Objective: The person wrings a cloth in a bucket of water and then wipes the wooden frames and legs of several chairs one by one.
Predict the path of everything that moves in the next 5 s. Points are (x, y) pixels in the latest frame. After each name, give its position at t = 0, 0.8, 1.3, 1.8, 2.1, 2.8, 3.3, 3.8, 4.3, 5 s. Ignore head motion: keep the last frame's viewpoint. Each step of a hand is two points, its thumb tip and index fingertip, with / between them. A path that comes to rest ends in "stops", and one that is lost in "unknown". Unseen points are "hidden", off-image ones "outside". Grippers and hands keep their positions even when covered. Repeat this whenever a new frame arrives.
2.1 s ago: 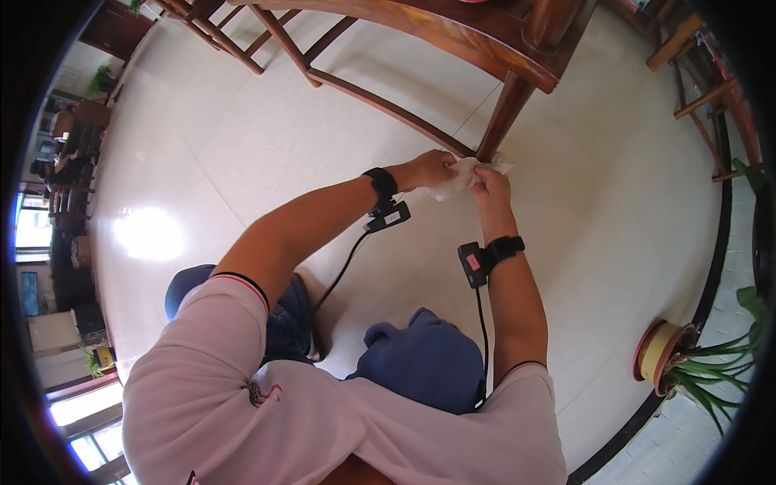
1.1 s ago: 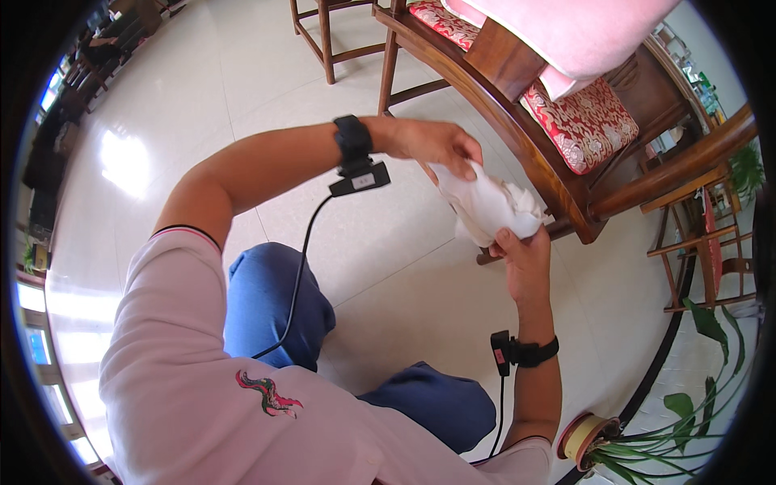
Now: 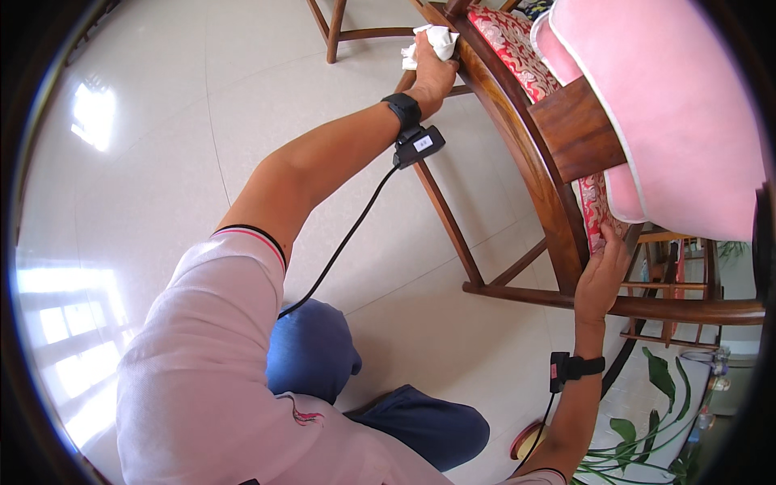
white cleaning cloth: (432, 46) (533, 209) (551, 274) (495, 265) (443, 155) (443, 45) (414, 89) (399, 117) (389, 117) (403, 85)
left hand: (451, 63)/(437, 32) (540, 234)/(531, 191) (543, 306)/(560, 260) (498, 262)/(521, 263) (440, 129)/(437, 114) (446, 51)/(451, 20) (423, 97)/(420, 79) (407, 116)/(398, 101) (406, 119)/(404, 122) (418, 106)/(420, 103)
right hand: (601, 248)/(606, 224) (598, 244)/(604, 221) (597, 241)/(603, 219) (596, 239)/(601, 216) (600, 247)/(603, 222) (605, 255)/(610, 236) (609, 260)/(613, 241) (607, 258)/(612, 239) (606, 252)/(610, 231) (605, 253)/(610, 232)

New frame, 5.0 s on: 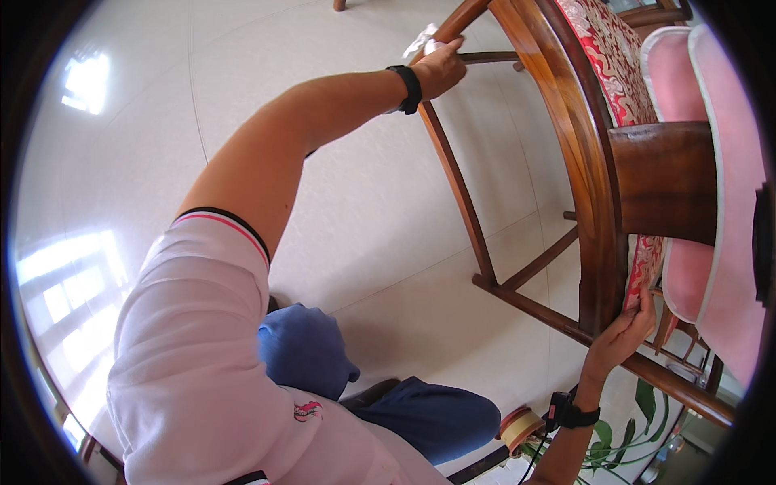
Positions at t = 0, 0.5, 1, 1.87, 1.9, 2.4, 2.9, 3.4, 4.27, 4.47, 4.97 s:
white cleaning cloth: (423, 44) (426, 76) (425, 87) (443, 138) (450, 148) (486, 262) (492, 272) (473, 173) (440, 133) (415, 104) (423, 84)
left hand: (441, 70)/(443, 66) (431, 107)/(432, 101) (424, 108)/(433, 95) (436, 132)/(445, 131) (441, 144)/(450, 142) (478, 266)/(490, 269) (480, 283)/(488, 282) (468, 168)/(482, 162) (439, 142)/(448, 146) (407, 104)/(413, 89) (419, 100)/(424, 100)

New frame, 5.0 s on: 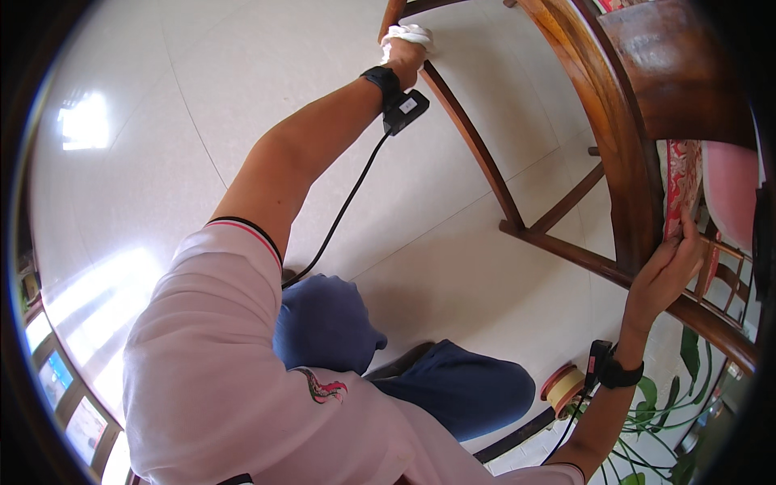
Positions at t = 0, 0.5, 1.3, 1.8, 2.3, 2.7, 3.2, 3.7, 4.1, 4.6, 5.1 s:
white cleaning cloth: (409, 39) (462, 127) (517, 215) (530, 210) (510, 159) (542, 164) (488, 120) (428, 81) (408, 53) (383, 21) (364, 38)
left hand: (409, 55)/(414, 53) (471, 139)/(474, 142) (530, 235)/(518, 218) (529, 210)/(540, 204) (497, 177)/(523, 154) (537, 188)/(546, 178) (503, 205)/(505, 200) (430, 90)/(435, 74) (390, 50)/(397, 36) (391, 35)/(395, 32) (378, 43)/(370, 50)
right hand: (676, 240)/(684, 209) (672, 235)/(680, 200) (668, 226)/(680, 204) (667, 216)/(678, 192) (668, 223)/(681, 196) (669, 227)/(680, 195) (675, 227)/(687, 191) stops

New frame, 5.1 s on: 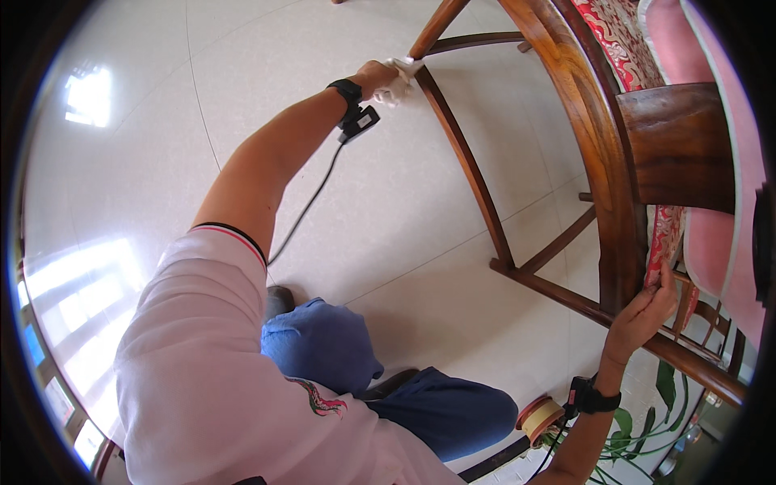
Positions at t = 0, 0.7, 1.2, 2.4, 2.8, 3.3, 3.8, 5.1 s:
white cleaning cloth: (399, 80) (429, 117) (469, 213) (517, 270) (506, 254) (468, 138) (483, 203) (443, 58)
left hand: (412, 88)/(402, 92) (434, 102)/(441, 119) (481, 199)/(482, 210) (525, 244)/(531, 271) (510, 243)/(516, 254) (463, 126)/(476, 121) (477, 194)/(495, 196) (439, 47)/(438, 36)
right hand: (655, 287)/(665, 261) (657, 289)/(667, 263) (656, 280)/(664, 253) (649, 284)/(659, 264) (637, 295)/(648, 275) (645, 297)/(656, 272) (643, 297)/(654, 271) (640, 303)/(653, 277)

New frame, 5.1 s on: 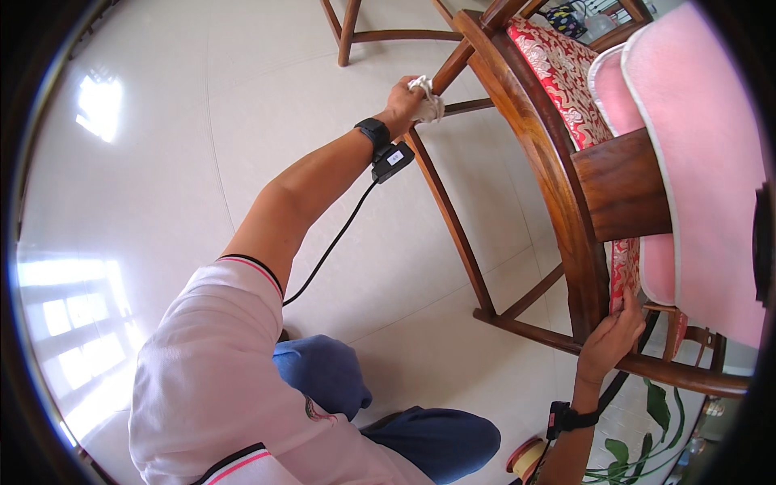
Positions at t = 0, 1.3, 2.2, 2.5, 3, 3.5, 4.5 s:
white cleaning cloth: (426, 101) (552, 235) (563, 304) (566, 329) (507, 318) (507, 352) (501, 317)
left hand: (423, 90)/(423, 81) (546, 259)/(565, 238) (548, 313)/(575, 302) (547, 338)/(576, 334) (491, 322)/(517, 321) (499, 356)/(521, 337) (582, 356)/(592, 374)
right hand: (618, 316)/(629, 288) (615, 301)/(628, 279) (534, 388)/(531, 384) (515, 382)/(511, 379) (506, 378)/(505, 372) (492, 357)/(518, 343) (491, 323)/(506, 303)

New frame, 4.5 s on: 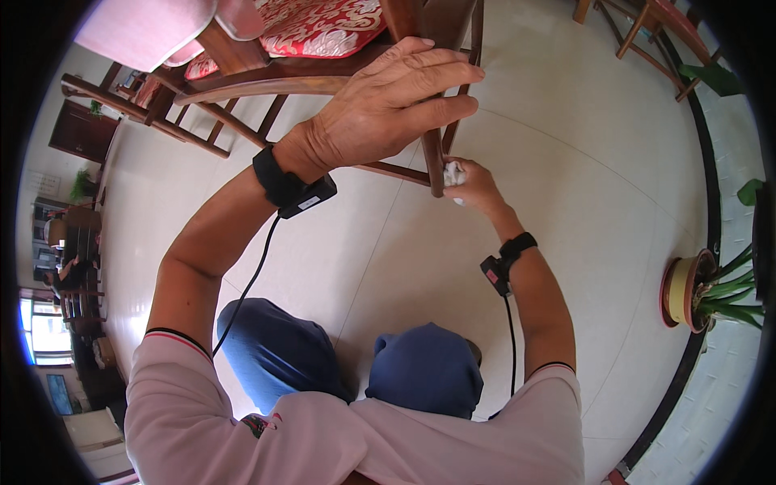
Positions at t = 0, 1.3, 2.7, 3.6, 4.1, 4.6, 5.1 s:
white cleaning cloth: (453, 178) (481, 8) hidden (486, 184) (390, 240) hidden hidden
left hand: (431, 111)/(469, 107) (447, 127)/(463, 120) (464, 118)/(484, 107) (289, 172)/(295, 169) (242, 149)/(255, 144) unknown
right hand: (447, 192)/(444, 163) (474, 21)/(469, 3) (445, 144)/(447, 134) (469, 166)/(474, 171) (384, 225)/(385, 233) unknown

